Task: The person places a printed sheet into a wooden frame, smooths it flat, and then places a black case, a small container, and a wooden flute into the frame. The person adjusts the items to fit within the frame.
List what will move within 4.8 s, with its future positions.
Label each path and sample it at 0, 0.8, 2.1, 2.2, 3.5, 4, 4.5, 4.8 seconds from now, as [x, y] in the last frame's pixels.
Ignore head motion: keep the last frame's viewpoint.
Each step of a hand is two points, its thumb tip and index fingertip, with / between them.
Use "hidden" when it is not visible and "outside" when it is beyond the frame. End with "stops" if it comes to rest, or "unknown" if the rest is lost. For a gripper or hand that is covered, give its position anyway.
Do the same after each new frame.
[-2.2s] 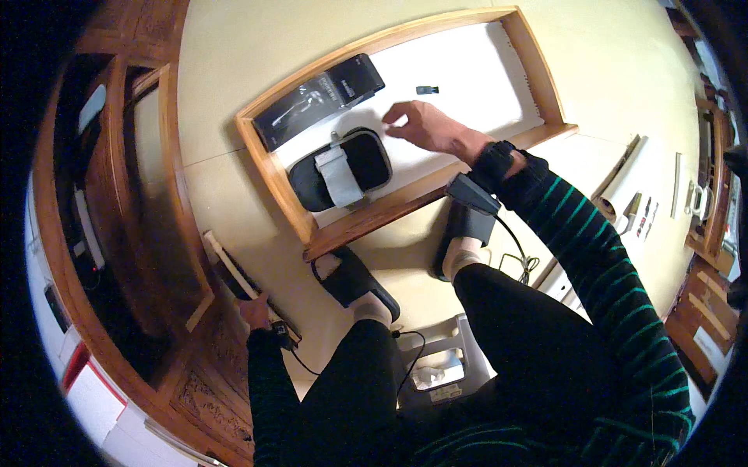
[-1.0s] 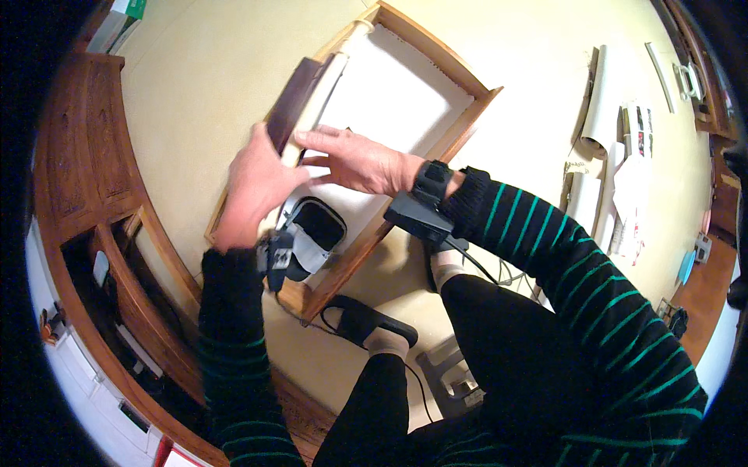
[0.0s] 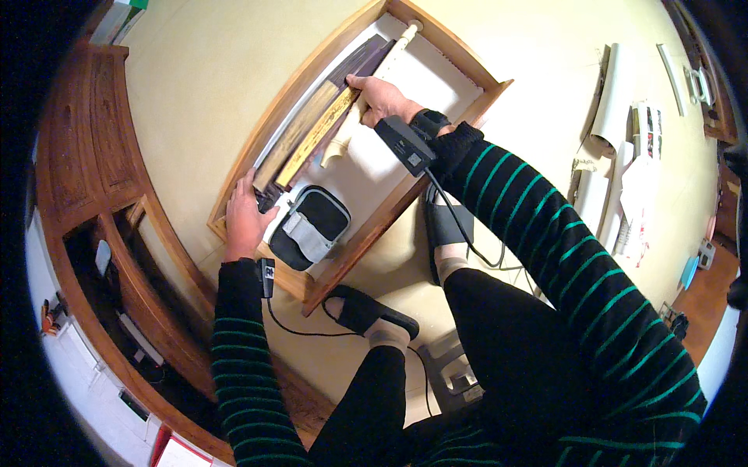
pair of folded hand fans: [313, 125] [327, 104] [328, 95] [329, 94] [328, 79] [328, 79] [343, 85] [339, 84]
cream recorder flute: [367, 93] [371, 69] [380, 107] [380, 106] [386, 110] [388, 111] [402, 101] [403, 100]
left hand: [275, 208]/[252, 172] [284, 152]/[263, 160] [303, 148]/[284, 138] [303, 148]/[286, 139] [285, 202]/[257, 169] [305, 136]/[284, 117] [314, 134]/[305, 116] [313, 137]/[299, 129]
right hand: [345, 77]/[340, 86] [353, 115]/[345, 91] [370, 95]/[367, 100] [370, 95]/[367, 100] [385, 94]/[373, 101] [382, 96]/[373, 101] [397, 87]/[387, 92] [397, 85]/[388, 90]

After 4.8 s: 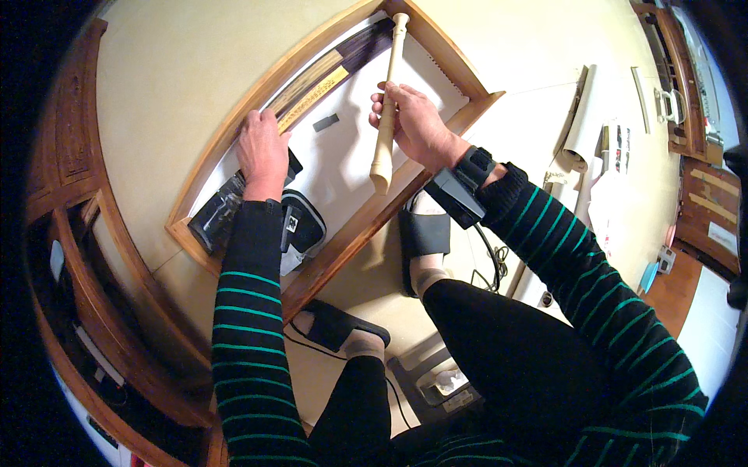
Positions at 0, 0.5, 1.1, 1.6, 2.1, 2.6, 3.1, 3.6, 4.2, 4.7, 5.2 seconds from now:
pair of folded hand fans: [325, 77] [318, 79] [318, 79] [318, 79] [309, 92] [306, 86] stops
cream recorder flute: [389, 102] [380, 94] [268, 119] [239, 142] [239, 142] [239, 142] [239, 142] [248, 141] [302, 124] [321, 104] [306, 118]
black shaver box: [234, 203] [234, 203] [234, 203] [234, 203] [234, 203] [236, 202] [285, 162] [331, 128] [392, 14] [353, 44] [284, 196]
left hand: [287, 134]/[272, 124] [264, 137]/[245, 139] [232, 251]/[222, 242] outside outside outside [235, 255]/[237, 242] [233, 190]/[223, 170] [268, 169]/[258, 155] [293, 132]/[290, 122] [252, 203]/[245, 175]
right hand: [389, 84]/[377, 89] [386, 69]/[365, 84] [251, 120]/[252, 135] [235, 144]/[236, 147] [289, 118]/[285, 110] [253, 194]/[223, 182] [333, 136]/[286, 117] [380, 87]/[330, 76] [440, 25]/outside [421, 49]/[400, 5] [302, 141]/[259, 150]

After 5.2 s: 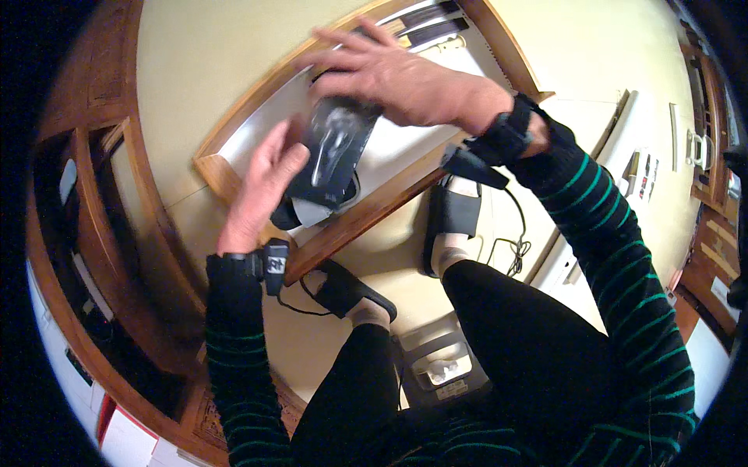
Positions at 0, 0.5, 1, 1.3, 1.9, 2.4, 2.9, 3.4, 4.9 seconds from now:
black shaver box: [335, 142] [279, 166] [292, 162] [286, 162] [279, 171] [285, 163] [296, 161] [295, 175] [249, 134]
left hand: [301, 143]/[295, 119] [307, 190]/[288, 161] [319, 187]/[274, 146] [313, 177]/[279, 146] [314, 183]/[244, 137] [317, 181]/[259, 135] [325, 184]/[275, 137] [304, 175]/[271, 143] [248, 170]/[232, 149]
right hand: [364, 93]/[322, 91] [289, 107]/[286, 83] [282, 122]/[286, 112] [280, 129]/[274, 112] [275, 150]/[274, 134] [281, 131]/[288, 118] [286, 127]/[276, 128] [283, 130]/[273, 133] [285, 134]/[285, 112]

